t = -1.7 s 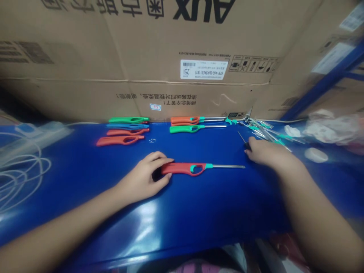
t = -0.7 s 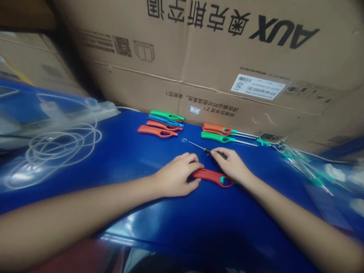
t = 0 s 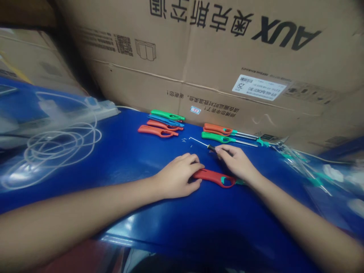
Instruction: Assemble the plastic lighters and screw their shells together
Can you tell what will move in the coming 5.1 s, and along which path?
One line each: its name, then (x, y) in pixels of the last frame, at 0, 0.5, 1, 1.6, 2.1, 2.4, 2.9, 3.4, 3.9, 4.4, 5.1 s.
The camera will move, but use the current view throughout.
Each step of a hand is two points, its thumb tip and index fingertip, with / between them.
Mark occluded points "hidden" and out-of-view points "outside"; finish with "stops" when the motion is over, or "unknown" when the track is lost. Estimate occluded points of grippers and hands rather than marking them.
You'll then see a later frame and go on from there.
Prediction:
black and yellow screwdriver: (214, 149) (226, 155) (234, 165) (233, 169) (238, 168) (239, 169) (241, 170) (244, 170) (244, 171) (248, 172) (249, 166)
small silver screw: (190, 139) (198, 141) (202, 151) (204, 156) (204, 156) (204, 158) (206, 160) (206, 160) (206, 163) (207, 164) (211, 173)
left hand: (200, 181)/(206, 170) (205, 180)/(210, 167) (205, 158)/(208, 155) (206, 154)/(205, 158) (206, 158)/(204, 160) (209, 159)/(206, 162) (208, 160)/(207, 164) (207, 162)/(208, 164) (209, 163)/(208, 166) (210, 164)/(208, 169) (213, 175)/(209, 178)
right hand: (214, 148)/(212, 153) (229, 155)/(224, 161) (239, 163)/(233, 169) (238, 166)/(233, 173) (243, 164)/(238, 167) (243, 165)/(239, 168) (247, 166)/(242, 169) (249, 165)/(245, 169) (248, 166)/(245, 171) (250, 171)/(253, 166) (261, 162)/(255, 160)

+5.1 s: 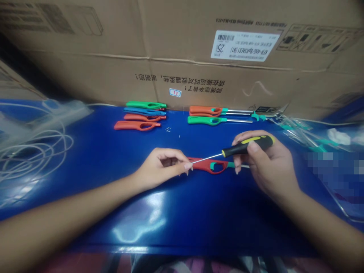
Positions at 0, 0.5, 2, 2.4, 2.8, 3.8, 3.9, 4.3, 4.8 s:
red lighter with metal nozzle: (215, 166) (215, 166) (225, 180) (225, 180) (225, 181) (219, 179) (219, 179) (224, 181) (237, 178)
black and yellow screwdriver: (233, 150) (235, 151) (235, 169) (234, 171) (234, 171) (238, 175) (238, 174) (230, 171) (235, 158)
small silver screw: (189, 165) (191, 170) (196, 186) (197, 186) (197, 186) hidden hidden hidden hidden
left hand: (193, 167)/(190, 171) (196, 175)/(194, 173) (200, 197)/(213, 179) (200, 197)/(211, 179) (201, 196)/(213, 180) (201, 196)/(213, 178) (201, 196)/(214, 178) (203, 197)/(213, 179) (218, 190)/(226, 181)
right hand: (246, 143)/(241, 142) (248, 139)/(242, 138) (231, 173)/(262, 147) (227, 178)/(257, 151) (228, 179)/(259, 155) (224, 186)/(224, 171) (224, 185)/(224, 170) (226, 181)/(250, 154) (227, 167)/(223, 140)

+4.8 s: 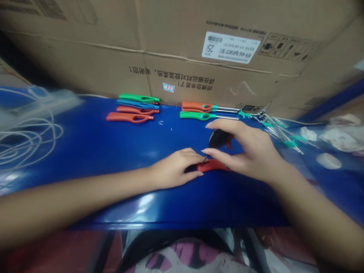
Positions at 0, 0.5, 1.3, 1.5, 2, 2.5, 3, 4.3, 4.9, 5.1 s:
black and yellow screwdriver: (215, 143) (219, 142) (219, 145) (218, 144) (221, 145) (217, 139) (217, 141) (223, 152) (216, 150) (216, 145)
right hand: (209, 152)/(204, 128) (220, 146)/(221, 116) (233, 146)/(224, 126) (221, 146)/(224, 126) (228, 143)/(225, 125) (230, 136)/(220, 112) (218, 147)/(216, 125) (220, 156)/(217, 138) (224, 153)/(215, 140) (229, 150)/(212, 129)

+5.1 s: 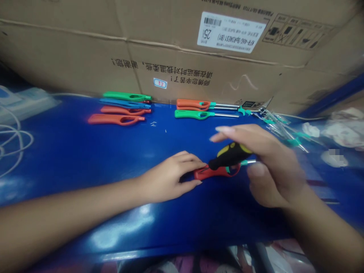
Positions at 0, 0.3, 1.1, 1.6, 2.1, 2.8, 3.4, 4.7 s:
right hand: (241, 164)/(217, 135) (225, 163)/(223, 133) (231, 162)/(223, 139) (238, 153)/(222, 131) (237, 167)/(216, 147) (237, 152)/(220, 130) (236, 158)/(223, 137) (230, 163)/(218, 134)

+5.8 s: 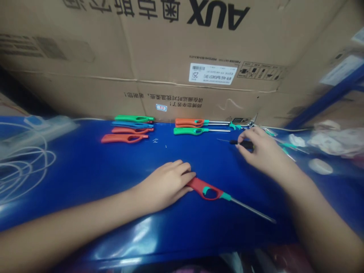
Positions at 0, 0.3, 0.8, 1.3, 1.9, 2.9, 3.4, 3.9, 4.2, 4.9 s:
red lighter with metal nozzle: (210, 193) (200, 160) (198, 126) stops
black and yellow screwdriver: (243, 144) (252, 155) (252, 151) (252, 150) hidden hidden hidden (255, 156) stops
left hand: (191, 188)/(195, 178) (185, 160)/(184, 156) (189, 130)/(185, 128) (190, 131)/(186, 126) (187, 131)/(186, 125) (162, 142)/(162, 143) (154, 132)/(154, 133) (135, 137)/(134, 134) (132, 129)/(131, 123) (130, 127)/(130, 127)
right hand: (240, 145)/(239, 143) (254, 165)/(248, 163) (254, 160)/(249, 158) (254, 157)/(248, 153) (237, 150)/(234, 147) (228, 152)/(224, 143) (228, 152)/(224, 143) (215, 163)/(213, 163) (212, 165)/(210, 166) (212, 165)/(210, 166)

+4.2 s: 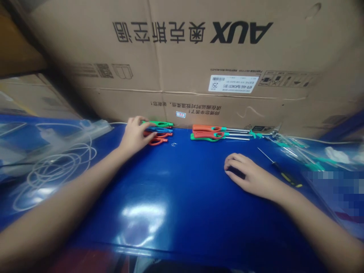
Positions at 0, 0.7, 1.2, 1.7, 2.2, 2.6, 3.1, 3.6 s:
blue lighter shell half: (159, 130) (155, 125) (192, 169) (198, 175) (196, 184) (192, 181) (195, 179) (198, 179)
blue lighter shell half, hollow side up: (159, 131) (155, 126) (193, 167) (196, 171) (194, 170) (195, 171) (200, 167) (202, 167)
left hand: (155, 133)/(155, 128) (154, 131)/(153, 131) (190, 178)/(191, 177) (195, 185)/(201, 183) (196, 211)/(198, 209) (194, 203)/(199, 203) (190, 188)/(201, 176) (197, 188)/(202, 175)
right hand: (229, 172)/(227, 173) (229, 172)/(227, 173) (217, 189)/(205, 172) (213, 189)/(213, 190) (217, 187)/(217, 187) (220, 180)/(216, 180) (227, 174)/(220, 172) (214, 178)/(211, 174)

